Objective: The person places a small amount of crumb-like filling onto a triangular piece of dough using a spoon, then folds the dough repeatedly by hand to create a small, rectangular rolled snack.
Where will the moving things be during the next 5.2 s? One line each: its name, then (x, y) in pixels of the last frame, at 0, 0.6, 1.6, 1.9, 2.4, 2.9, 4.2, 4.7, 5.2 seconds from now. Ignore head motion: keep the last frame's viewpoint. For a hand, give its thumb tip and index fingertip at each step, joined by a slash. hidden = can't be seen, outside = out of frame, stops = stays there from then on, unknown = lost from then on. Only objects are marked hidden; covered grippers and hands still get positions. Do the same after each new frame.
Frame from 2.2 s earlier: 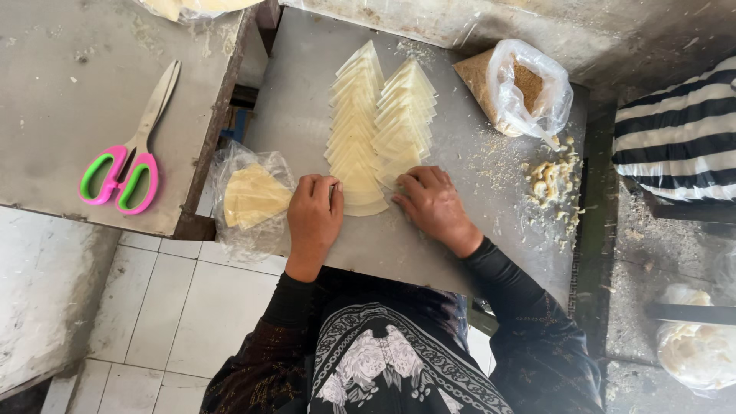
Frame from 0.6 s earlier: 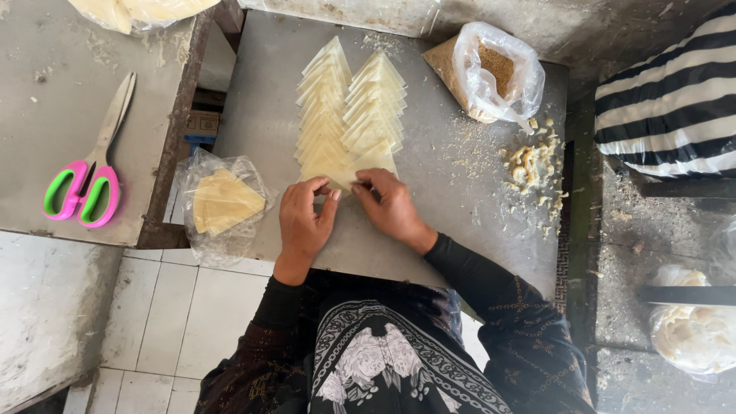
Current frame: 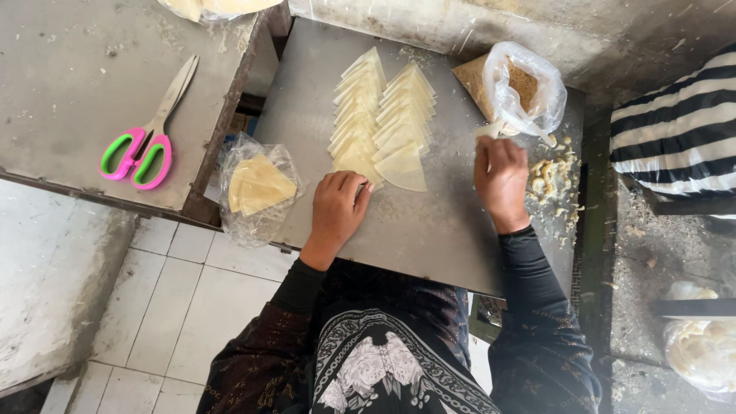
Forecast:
white plastic spoon: (543, 135) (543, 135) (547, 106) (536, 113) (559, 104) (476, 182) (545, 109) (552, 126) (552, 126)
triangular dough wrapper: (490, 132) (448, 167) (458, 174) (458, 174) (458, 174) (455, 187) (453, 179) stops
left hand: (370, 186)/(363, 182) (438, 161)/(431, 156) (440, 176)/(432, 164) (439, 172)/(435, 163) (437, 176)/(435, 164) (432, 173)/(432, 165) (438, 168)/(438, 162) (444, 179)/(440, 170) (444, 184)/(442, 174)
right hand: (482, 147)/(479, 142) (449, 192)/(443, 178) (566, 120)/(566, 112) (554, 122)/(552, 118) (587, 130)/(583, 127) (511, 194)/(506, 189) (555, 126)/(546, 104) (476, 196)/(477, 183) (457, 191)/(456, 177)

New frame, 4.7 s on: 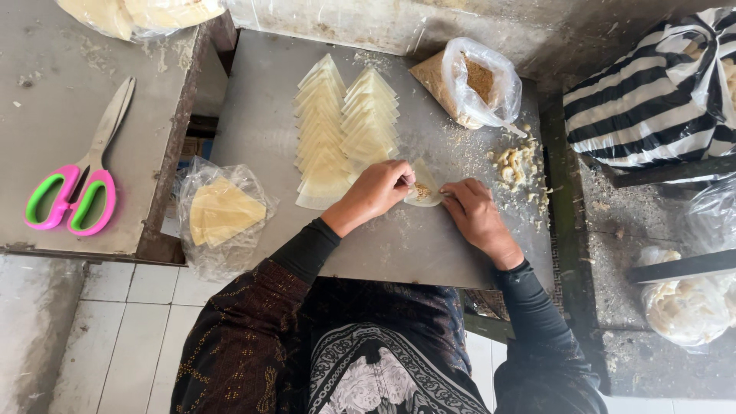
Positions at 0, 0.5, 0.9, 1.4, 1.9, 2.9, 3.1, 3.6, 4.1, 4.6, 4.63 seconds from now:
left hand: (412, 188)/(407, 180) (413, 193)/(410, 183) (412, 194)/(409, 187) (414, 205)/(413, 192) (415, 203)/(412, 198) (412, 206)/(407, 200) (414, 203)/(408, 197) (412, 195)/(407, 191) (411, 193)/(405, 188) (404, 189)/(409, 182) (405, 189)/(409, 182)
right hand: (445, 201)/(444, 188) (427, 198)/(424, 185) (423, 202)/(420, 189) (426, 199)/(425, 187) (429, 203)/(426, 190) (421, 211)/(424, 194) (421, 208)/(421, 199) (423, 205)/(424, 194) (423, 204)/(425, 189) (424, 199)/(424, 188) (424, 198)/(424, 187)

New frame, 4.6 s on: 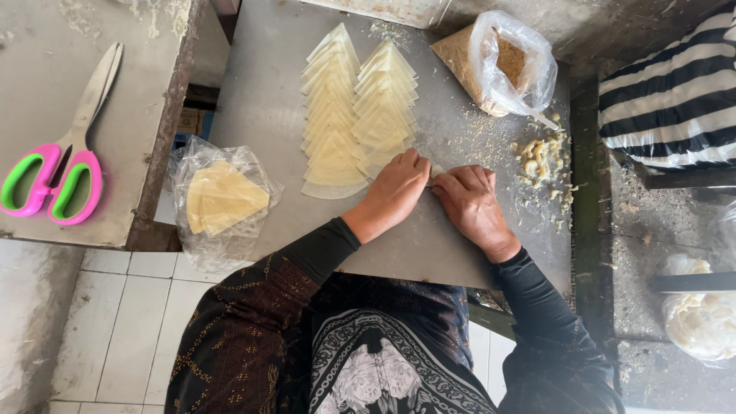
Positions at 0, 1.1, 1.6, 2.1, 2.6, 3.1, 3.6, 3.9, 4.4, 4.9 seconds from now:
white plastic spoon: (539, 116) (539, 116) (539, 116) (539, 116) (539, 116) (539, 116) (539, 116) (539, 116) (539, 116) (532, 93)
triangular dough wrapper: (432, 178) (436, 174) (450, 180) hidden hidden hidden hidden hidden hidden hidden
triangular dough wrapper: (382, 158) (382, 158) (382, 158) (382, 158) (382, 158) (387, 147) (449, 123) (422, 158) (428, 169) (428, 169)
left hand: (416, 179)/(421, 172) (426, 177)/(424, 173) (443, 177)/(437, 175) (417, 135)/(412, 134) (359, 85)/(358, 85) (372, 91)/(369, 97) (403, 121)/(400, 133) (416, 149)/(404, 143) (415, 157)/(408, 148) (418, 162)/(409, 154)
right hand: (437, 191)/(438, 179) (439, 184)/(445, 167) (454, 188)/(461, 175) outside (404, 197)/(403, 178) (399, 164)/(400, 159) (452, 140)/(454, 139) (430, 188)/(427, 178) (526, 110)/(539, 95) (535, 103)/(538, 96)

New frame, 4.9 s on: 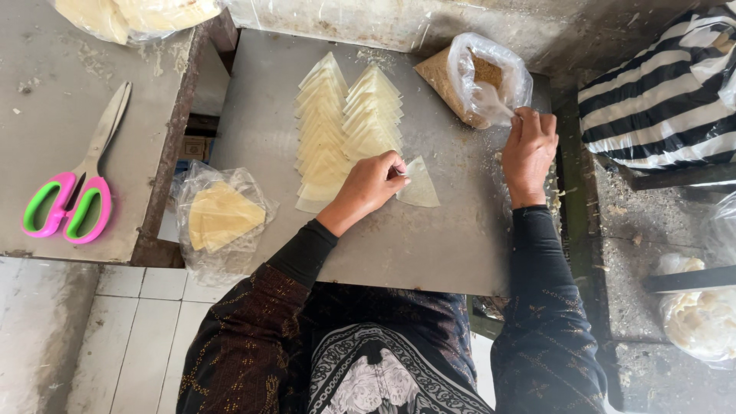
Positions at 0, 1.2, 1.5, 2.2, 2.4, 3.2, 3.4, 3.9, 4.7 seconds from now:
white plastic spoon: (504, 110) (502, 118) (446, 175) (433, 191) (439, 187) (503, 110) (510, 124) stops
right hand: (516, 118)/(517, 112) (531, 134)/(530, 134) (482, 183)/(479, 181) (469, 205)/(462, 197) (471, 193)/(471, 195) (512, 124)/(508, 105) (473, 152)/(478, 133) (437, 198)/(433, 189) (431, 189)/(421, 177)

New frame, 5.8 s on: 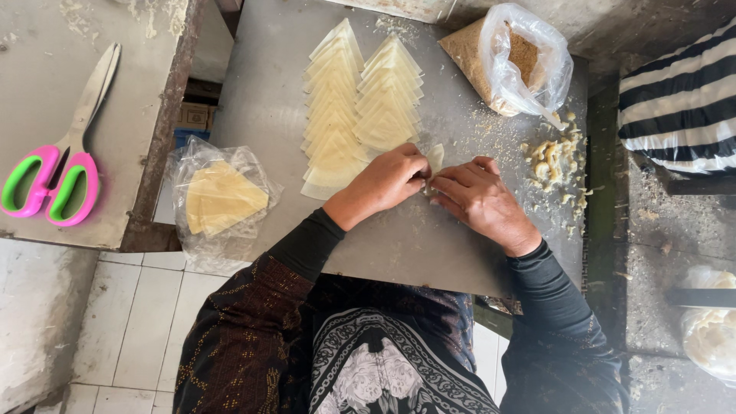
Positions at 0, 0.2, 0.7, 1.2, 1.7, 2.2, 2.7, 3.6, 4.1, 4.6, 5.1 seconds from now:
triangular dough wrapper: (431, 170) (431, 171) (431, 170) (434, 171) (431, 170) (432, 166) (431, 167) (431, 183) (431, 183) (431, 186) (432, 176)
left hand: (422, 182)/(422, 177) (425, 190)/(422, 179) (423, 182)/(423, 176) (428, 172)/(425, 162) (424, 181)/(423, 173) (427, 173)/(423, 165) (419, 171)/(419, 166) (423, 193)/(420, 184) (419, 182)/(420, 178) stops
right hand: (438, 203)/(433, 185) (442, 190)/(437, 179) (434, 190)/(435, 175) (439, 182)/(442, 166) (437, 181)/(435, 172) (435, 179)/(436, 170) (435, 180)/(437, 171) (436, 202)/(435, 194) (437, 199)/(438, 188) (436, 195)/(440, 179) (450, 194)/(440, 171)

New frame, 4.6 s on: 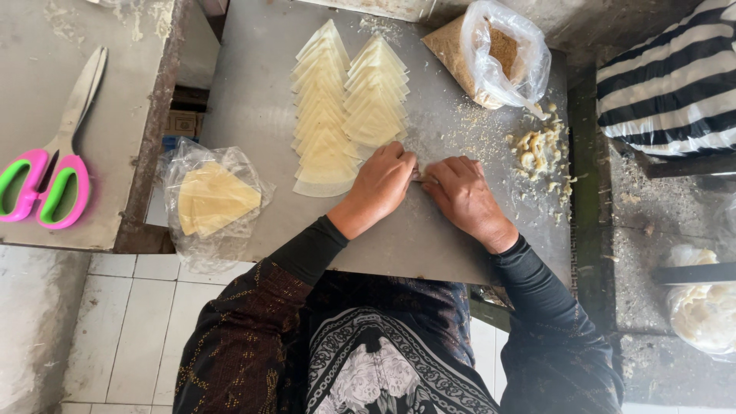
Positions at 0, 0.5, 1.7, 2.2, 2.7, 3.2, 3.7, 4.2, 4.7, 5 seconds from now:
triangular dough wrapper: (421, 177) (422, 167) (428, 159) hidden hidden hidden hidden hidden hidden hidden
triangular dough wrapper: hidden hidden hidden (377, 138) (377, 138) (374, 127) (467, 110) (448, 119) (413, 167) (413, 181)
triangular dough wrapper: hidden hidden hidden hidden (371, 122) (371, 122) (435, 141) (430, 141) (435, 138) (435, 138)
left hand: (408, 171)/(408, 166) (405, 171)/(409, 165) (407, 140)/(401, 136) (385, 120)/(381, 117) (332, 78)/(331, 72) (349, 95)/(347, 95) (372, 105)/(366, 109) (400, 142)/(409, 123) (409, 141)/(404, 141) (410, 155)/(404, 146)
right hand: (426, 186)/(430, 170) (440, 183)/(429, 161) (433, 167)/(433, 152) (710, 87)/(709, 70) (413, 180)/(415, 155) (381, 144)/(382, 140) (478, 101)/(477, 103) (465, 126)/(463, 123) (430, 185)/(426, 179) (420, 208)/(418, 198)

